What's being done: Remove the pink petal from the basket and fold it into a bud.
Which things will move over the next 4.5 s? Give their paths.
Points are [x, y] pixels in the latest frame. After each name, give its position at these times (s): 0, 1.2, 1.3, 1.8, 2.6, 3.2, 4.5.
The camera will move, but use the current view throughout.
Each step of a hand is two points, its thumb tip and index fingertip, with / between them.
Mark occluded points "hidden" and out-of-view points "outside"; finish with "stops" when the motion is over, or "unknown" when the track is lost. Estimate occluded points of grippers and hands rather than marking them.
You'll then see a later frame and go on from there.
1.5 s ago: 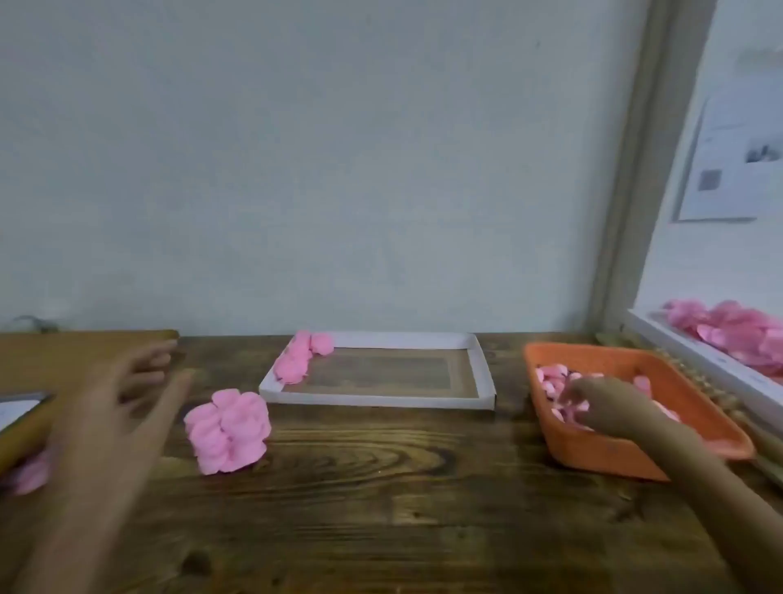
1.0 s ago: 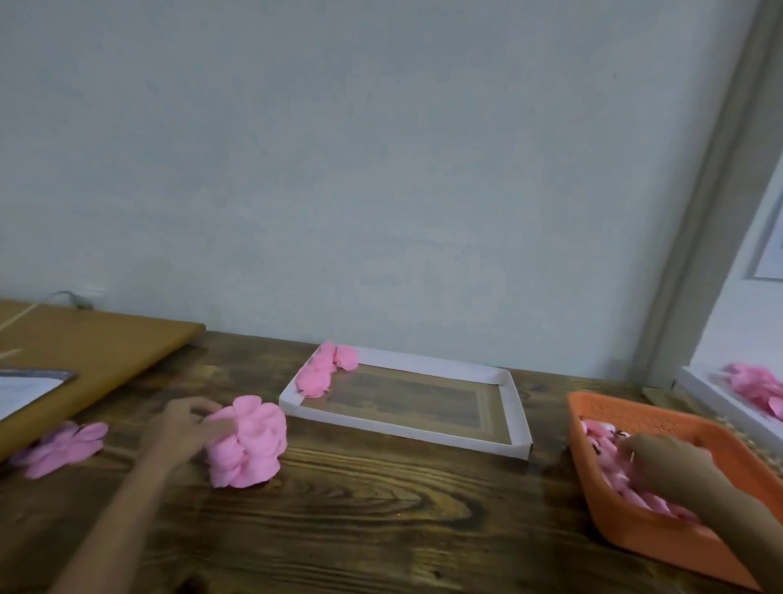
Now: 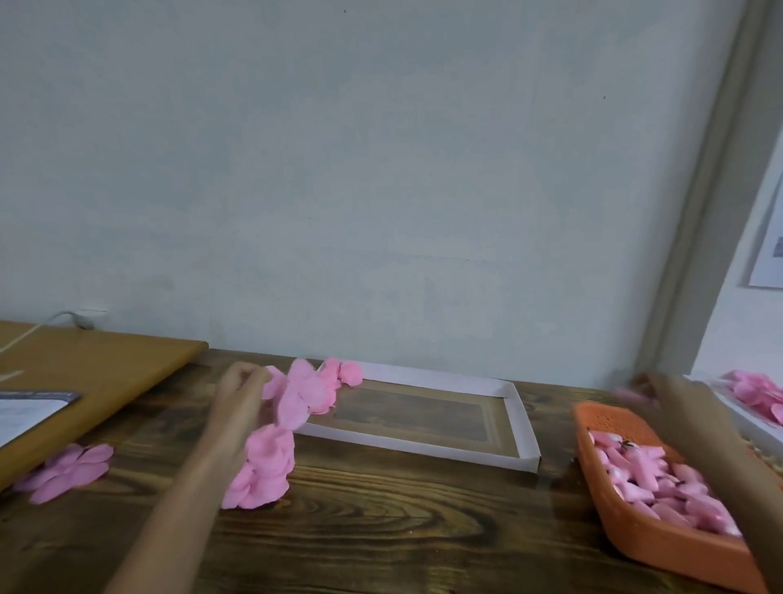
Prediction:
pink five-lobed petal sheet: [294, 392] [402, 441] [404, 440] [405, 456] [398, 457] [410, 459] [415, 454]
pink foam bud core: [634, 398] [430, 426] [431, 426] [421, 430] [416, 436] [420, 435] [427, 430]
left hand: [267, 370]/[268, 370] [389, 443]/[387, 444] [396, 440]/[393, 432] [407, 438]/[407, 432] [395, 434]/[394, 428] [412, 430]/[412, 425] [416, 444]/[408, 421]
right hand: [617, 392]/[634, 393] [425, 431]/[427, 421] [426, 432]/[426, 423] [414, 436]/[421, 427] [406, 443]/[409, 431] [405, 444]/[416, 434] [418, 438]/[423, 428]

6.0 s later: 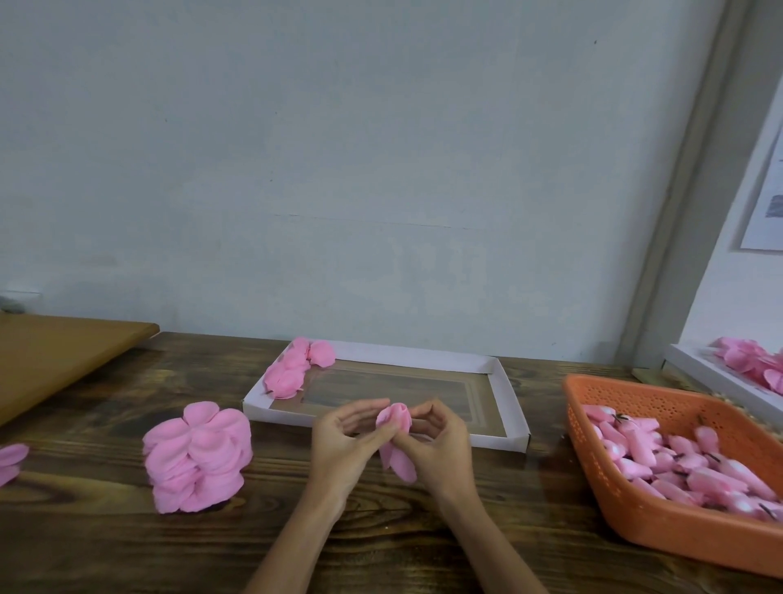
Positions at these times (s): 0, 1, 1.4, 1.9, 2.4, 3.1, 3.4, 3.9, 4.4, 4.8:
pink five-lobed petal sheet: [395, 446] [387, 426] [386, 426] [375, 435] [364, 451] [351, 450] [346, 447] [333, 442] [337, 433] [337, 433]
pink foam bud core: [399, 416] [404, 407] [402, 404] [386, 415] [366, 431] [346, 435] [340, 433] hidden hidden hidden
left hand: [404, 422]/[390, 396] [379, 422]/[376, 416] [369, 409]/[376, 414] [340, 393]/[372, 414] [321, 397]/[377, 402] [335, 427]/[353, 421] [313, 402]/[347, 413] [306, 404]/[344, 415] [311, 398]/[351, 411] [306, 399]/[350, 411]
right hand: [383, 424]/[398, 420] [395, 417]/[395, 396] [392, 412]/[392, 393] [380, 425]/[374, 407] [361, 443]/[368, 417] [363, 436]/[378, 428] [359, 463]/[379, 449] [339, 463]/[345, 452] [341, 455]/[330, 440] [344, 461]/[324, 438]

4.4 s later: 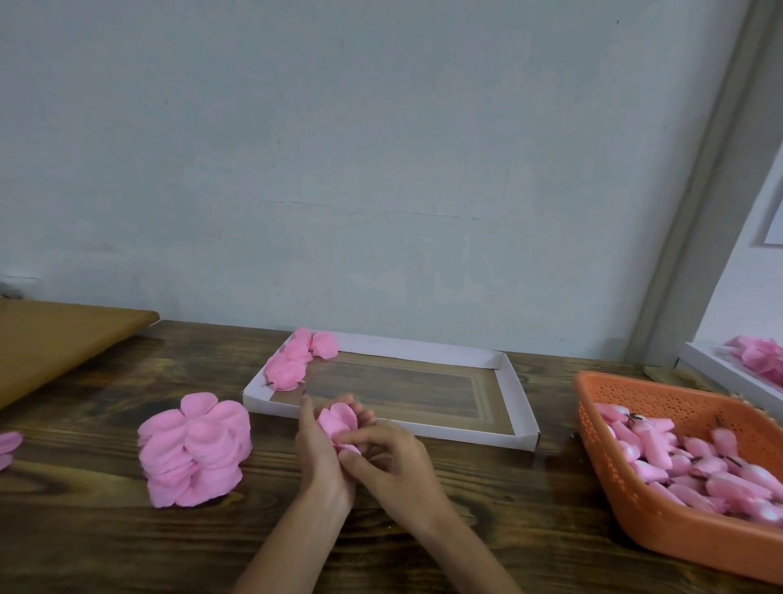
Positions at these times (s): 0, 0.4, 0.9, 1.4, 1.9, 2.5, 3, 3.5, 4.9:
pink five-lobed petal sheet: [339, 429] [340, 428] [345, 429] [360, 434] [357, 427] [358, 423] [360, 427] [362, 425] [379, 413]
left hand: [313, 391]/[354, 405] [307, 393]/[353, 405] [306, 393]/[358, 401] [348, 391]/[366, 406] [354, 400]/[367, 404] [336, 387]/[374, 398] [328, 388]/[373, 405] [324, 388]/[373, 407] [387, 414]/[394, 397]
right hand: [343, 451]/[333, 436] [346, 458]/[325, 434] [357, 452]/[329, 422] [358, 455]/[359, 419] [351, 454]/[350, 451] [372, 449]/[360, 421] [349, 448]/[353, 443] [352, 450]/[365, 447] [383, 425]/[396, 393]

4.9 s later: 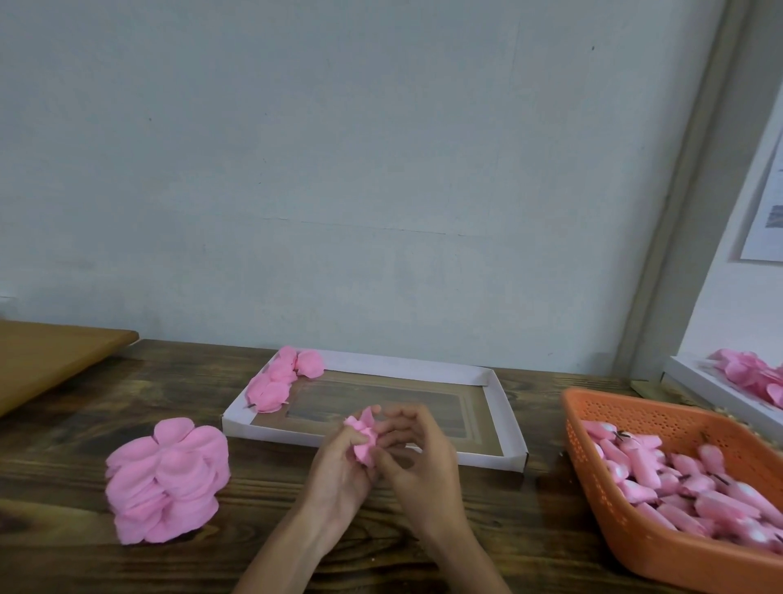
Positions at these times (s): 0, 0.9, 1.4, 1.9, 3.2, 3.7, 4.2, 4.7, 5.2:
pink five-lobed petal sheet: [362, 436] [373, 446] [372, 441] [367, 449] [378, 460] [374, 464] [360, 454] [346, 446] [353, 434]
left hand: [371, 437]/[379, 418] [368, 444]/[392, 428] [364, 428]/[393, 427] [372, 419]/[387, 422] [411, 480]/[410, 460] [402, 469]/[404, 461] [409, 446]/[392, 441] [359, 409]/[368, 410] [397, 432]/[403, 431]
right hand: [366, 449]/[380, 415] [389, 456]/[384, 445] [372, 456]/[383, 414] [373, 448]/[385, 416] [377, 456]/[369, 439] [368, 458]/[366, 451] [403, 418]/[385, 412] [343, 462]/[358, 440] [359, 434]/[350, 438]

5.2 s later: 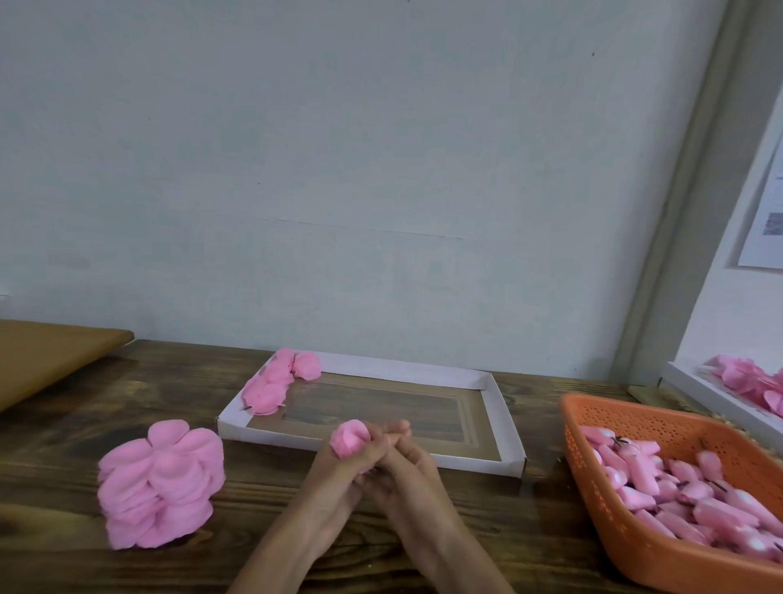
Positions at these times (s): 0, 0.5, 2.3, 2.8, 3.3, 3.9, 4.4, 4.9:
pink five-lobed petal sheet: [350, 438] [333, 438] hidden hidden [319, 435] [349, 454] [328, 442] [340, 446]
pink five-lobed petal sheet: [163, 451] [163, 451] [126, 465] [125, 462] [391, 432] [398, 467] [393, 463] [385, 479]
left hand: [395, 436]/[400, 435] [382, 419]/[376, 443] unknown
right hand: [357, 439]/[347, 442] [344, 456]/[330, 444] [176, 499]/[161, 467] [165, 450]/[164, 447] [407, 421]/[404, 415] [398, 440]/[404, 455] [404, 441]/[403, 446] [391, 448]/[393, 446]

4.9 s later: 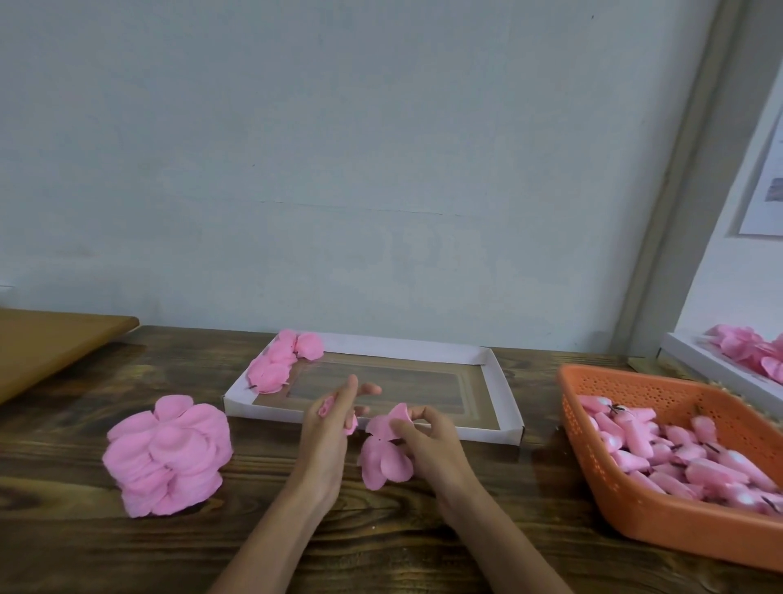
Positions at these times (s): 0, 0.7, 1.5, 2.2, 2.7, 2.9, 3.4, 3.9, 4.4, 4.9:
pink five-lobed petal sheet: [343, 416] [324, 417] [358, 433] [355, 426] [358, 430] [359, 428] [365, 423] [368, 424] [371, 416] [374, 409]
pink five-lobed petal sheet: [387, 447] [369, 474] [378, 463] [382, 445] [383, 444] [384, 439] [385, 437] [387, 455] [378, 454] [377, 441]
left hand: [353, 380]/[355, 429] [326, 373]/[334, 394] [359, 384]/[356, 433] [350, 375]/[352, 426] [357, 377]/[357, 430] [353, 377]/[356, 430] [374, 382]/[400, 384] [395, 397]/[413, 380] [373, 386]/[394, 395] [345, 379]/[389, 396]
right hand: [392, 420]/[395, 418] [378, 490]/[369, 479] [377, 441]/[380, 446] [384, 424]/[379, 432] [382, 422]/[375, 430] [384, 419]/[379, 425] [390, 404]/[376, 429] [388, 410]/[391, 416] [371, 413]/[358, 416] [365, 429]/[373, 398]

